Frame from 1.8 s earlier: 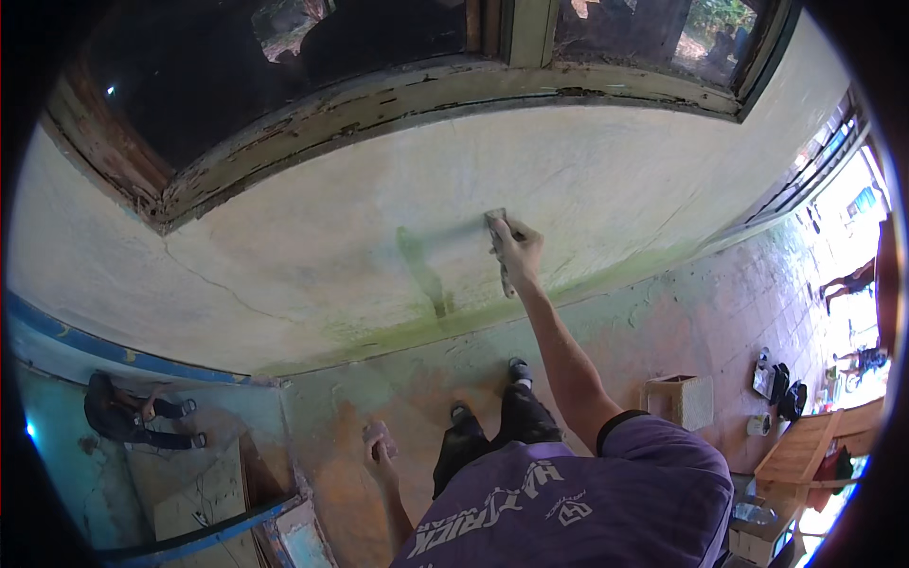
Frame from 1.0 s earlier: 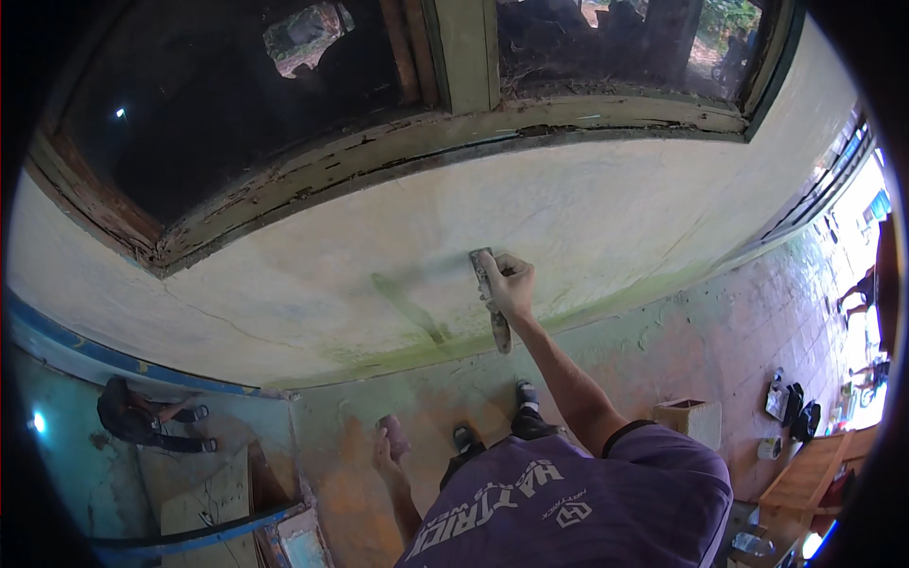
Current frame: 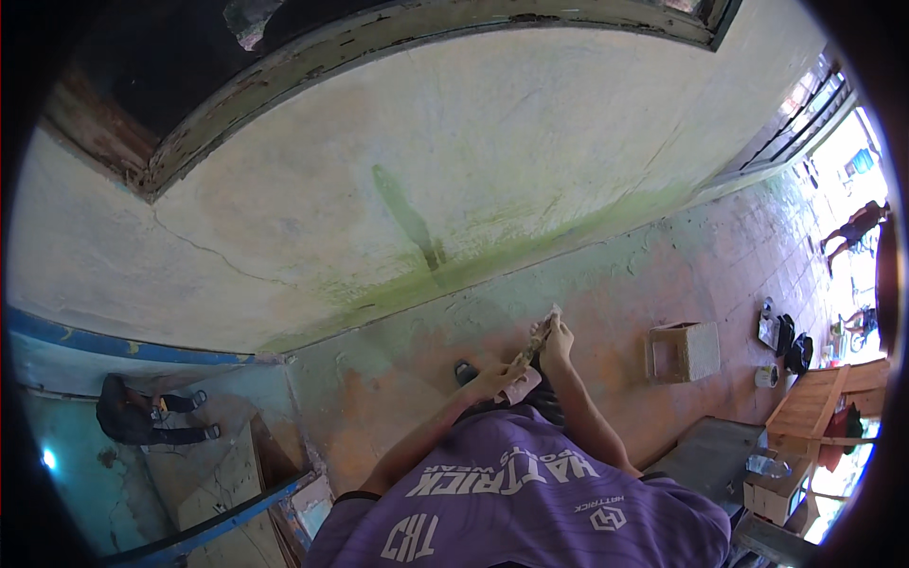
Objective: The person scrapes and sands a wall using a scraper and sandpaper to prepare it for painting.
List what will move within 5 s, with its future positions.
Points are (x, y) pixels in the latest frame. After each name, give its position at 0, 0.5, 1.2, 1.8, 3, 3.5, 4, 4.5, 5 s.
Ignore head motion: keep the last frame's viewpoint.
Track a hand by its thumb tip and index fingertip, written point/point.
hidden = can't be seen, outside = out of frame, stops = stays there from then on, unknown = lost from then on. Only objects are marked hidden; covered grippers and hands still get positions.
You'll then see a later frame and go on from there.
metal paint scraper: (538, 338) (541, 368) (498, 239) (463, 107) (496, 155) (563, 200) (561, 170) (533, 116) (557, 104)
folded pinkish sandpaper: (521, 385) (514, 408) (398, 387) (344, 329) (321, 242) (483, 146) (470, 247) (407, 311) (393, 325)
left hand: (521, 367)/(522, 378) (523, 418)/(521, 396) (398, 397)/(399, 386) (339, 337)/(332, 324) (330, 249)/(319, 241) (466, 153)/(479, 134) (471, 251)/(483, 239) (405, 312)/(404, 310) (388, 327)/(384, 321)
right hand: (554, 314)/(543, 320) (530, 385)/(537, 371) (501, 269)/(504, 248) (458, 145)/(462, 119) (497, 186)/(501, 157) (567, 222)/(568, 204) (562, 188)/(564, 168) (536, 150)/(541, 117) (553, 132)/(563, 108)

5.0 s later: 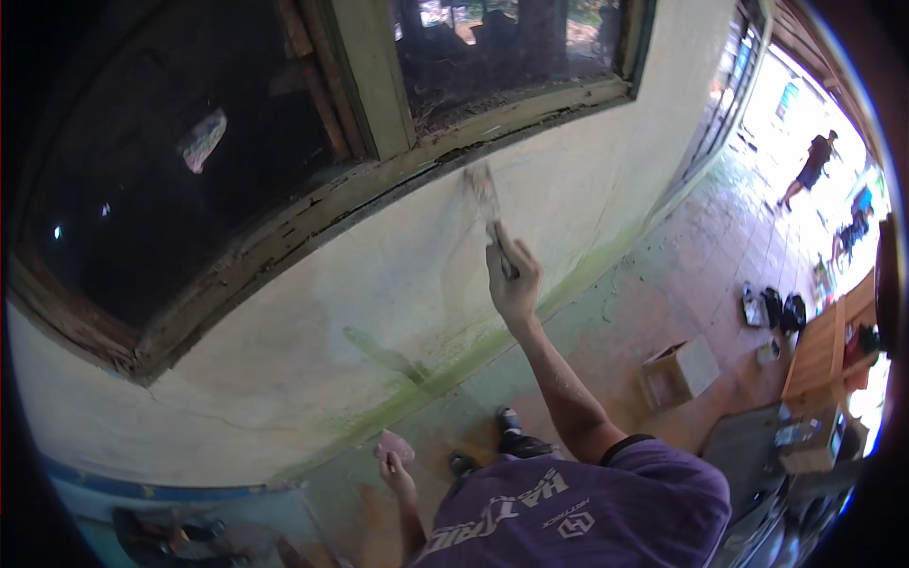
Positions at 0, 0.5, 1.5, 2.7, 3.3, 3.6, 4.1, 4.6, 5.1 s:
metal paint scraper: (493, 223) (518, 367) (587, 264) (538, 217) (549, 200) (548, 188) (577, 334) (616, 332) (606, 376)
folded pinkish sandpaper: (395, 449) (404, 432) (502, 276) (452, 447) (416, 457) (428, 446) (443, 387) (490, 331) (505, 462)
left hand: (391, 453)/(385, 446) (398, 436)/(392, 425) (508, 284)/(512, 269) (457, 449)/(445, 444) (410, 460)/(398, 453) (424, 452)/(412, 445) (439, 386)/(414, 381) (493, 328)/(493, 315) (502, 461)/(503, 464)
right hand: (495, 252)/(500, 226) (521, 383)/(524, 368) (597, 280)/(592, 263) (541, 234)/(541, 215) (557, 218)/(554, 204) (559, 207)/(558, 194) (585, 343)/(580, 335) (621, 346)/(616, 334) (600, 372)/(601, 375)

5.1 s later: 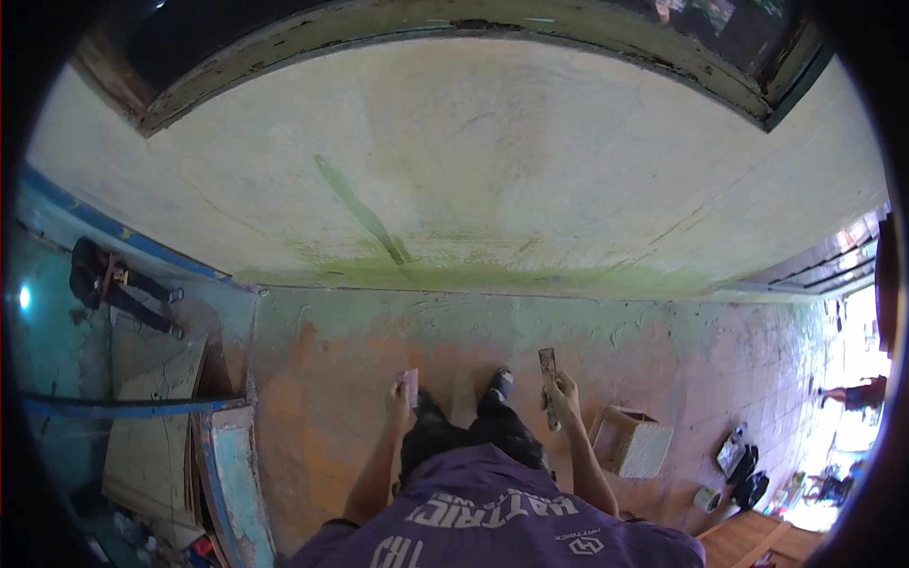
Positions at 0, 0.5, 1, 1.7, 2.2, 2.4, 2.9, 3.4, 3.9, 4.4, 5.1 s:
metal paint scraper: (550, 386) (533, 318) (507, 260) (496, 279) (495, 280) (495, 276) (494, 280) (499, 278) (496, 279) (491, 286) (500, 283)
folded pinkish sandpaper: (409, 386) (440, 425) (470, 417) (483, 312) (500, 303) (504, 303) (501, 306) (506, 300) (503, 304) (496, 314) (506, 305)
left hand: (407, 383)/(408, 386) (437, 422)/(439, 428) (465, 414)/(467, 410) (489, 316)/(488, 307) (499, 297)/(499, 303) (499, 296)/(501, 300) (499, 298)/(499, 300) (502, 295)/(502, 296) (496, 297)/(497, 298) (495, 301)/(495, 304) (503, 296)/(502, 300)
right hand: (547, 378)/(547, 382) (528, 307)/(529, 314) (504, 253)/(504, 257) (493, 267)/(492, 270) (491, 261)/(490, 267) (490, 259)/(490, 264) (493, 264)/(493, 271) (499, 263)/(498, 270) (492, 266)/(493, 272) (494, 270)/(493, 277) (501, 267)/(501, 274)

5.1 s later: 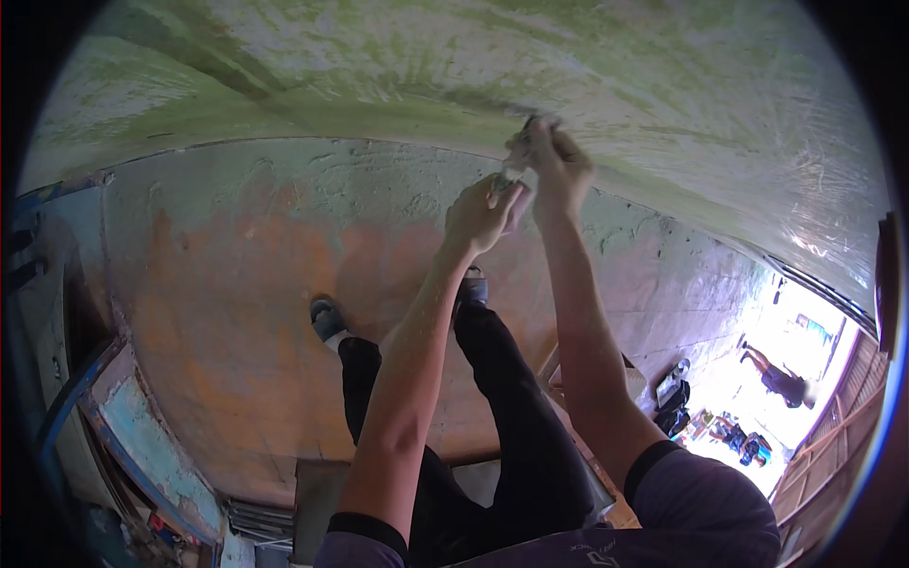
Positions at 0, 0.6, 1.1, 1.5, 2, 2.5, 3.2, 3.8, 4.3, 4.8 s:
metal paint scraper: (517, 159) (512, 158) (484, 147) (475, 155) (468, 149) (454, 137) (435, 401) (544, 482) (562, 512) (513, 527)
folded pinkish sandpaper: (517, 207) (516, 216) (485, 208) (473, 221) (468, 206) (455, 207) (395, 430) (323, 519) (394, 523) (289, 540)
left hand: (520, 191)/(505, 191) (518, 193)/(505, 194) (481, 189)/(472, 188) (484, 186)/(474, 186) (470, 184)/(462, 184) (448, 187)/(444, 189) (411, 439)/(406, 422) (335, 525)/(308, 504) (392, 532)/(371, 513) (293, 545)/(282, 533)
right hand: (537, 130)/(528, 142) (529, 129)/(526, 139) (493, 116)/(490, 133) (497, 118)/(494, 128) (479, 118)/(478, 130) (455, 108)/(457, 123) (398, 429)/(419, 422) (541, 487)/(535, 482) (557, 517)/(551, 515) (510, 535)/(508, 519)

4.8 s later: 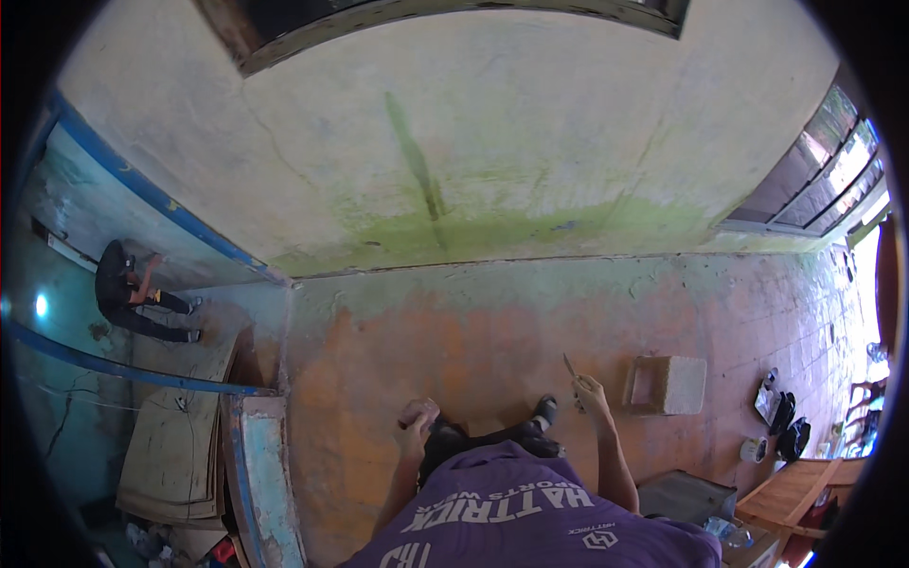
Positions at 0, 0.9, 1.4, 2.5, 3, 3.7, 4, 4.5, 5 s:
metal paint scraper: (575, 381) (469, 304) (420, 245) (429, 214) (422, 219) (421, 217) (419, 221) (424, 224) (424, 215)
folded pinkish sandpaper: (418, 413) (356, 350) (413, 283) hidden hidden hidden hidden hidden hidden
left hand: (420, 413)/(415, 409) (361, 351)/(362, 345) (417, 287)/(415, 278) (429, 238)/(431, 232) (424, 238)/(424, 237) (422, 239)/(423, 237) (421, 244)/(421, 244) (429, 246)/(428, 245) (427, 235)/(426, 232)
right hand: (573, 382)/(572, 380) (470, 298)/(472, 303) (422, 233)/(420, 239) (426, 202)/(424, 208) (420, 201)/(419, 209) (418, 202)/(416, 211) (418, 202)/(416, 211) (424, 207)/(422, 216) (423, 196)/(422, 207)

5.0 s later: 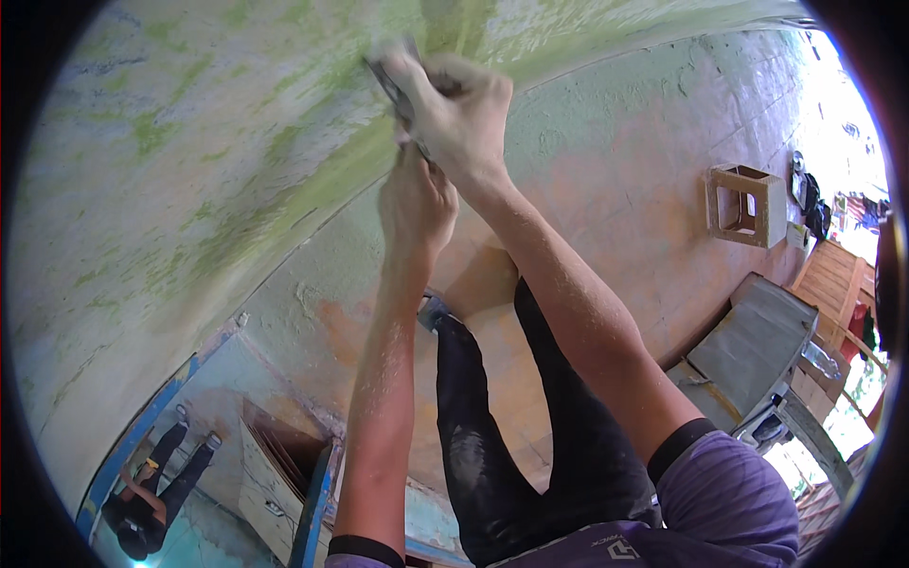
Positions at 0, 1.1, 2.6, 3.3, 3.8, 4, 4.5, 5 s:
metal paint scraper: (408, 111) (654, 419) (580, 534) (107, 318) (80, 362) (67, 310) hidden (441, 523)
folded pinkish sandpaper: hidden (463, 503) (385, 553) (279, 405) (284, 412) (281, 407) (157, 467) (250, 462)
left hand: (441, 156)/(428, 145) (489, 506)/(434, 508) (378, 554)/(377, 546) (281, 427)/(273, 385) (283, 427)/(272, 393) (280, 426)/(268, 386) (173, 490)/(131, 456) (260, 477)/(247, 454)
right hand: (389, 59)/(398, 93) (642, 437)/(652, 419) (576, 542)/(570, 528) (97, 323)/(124, 321) (71, 361)/(95, 363) (39, 301)/(71, 311) unknown

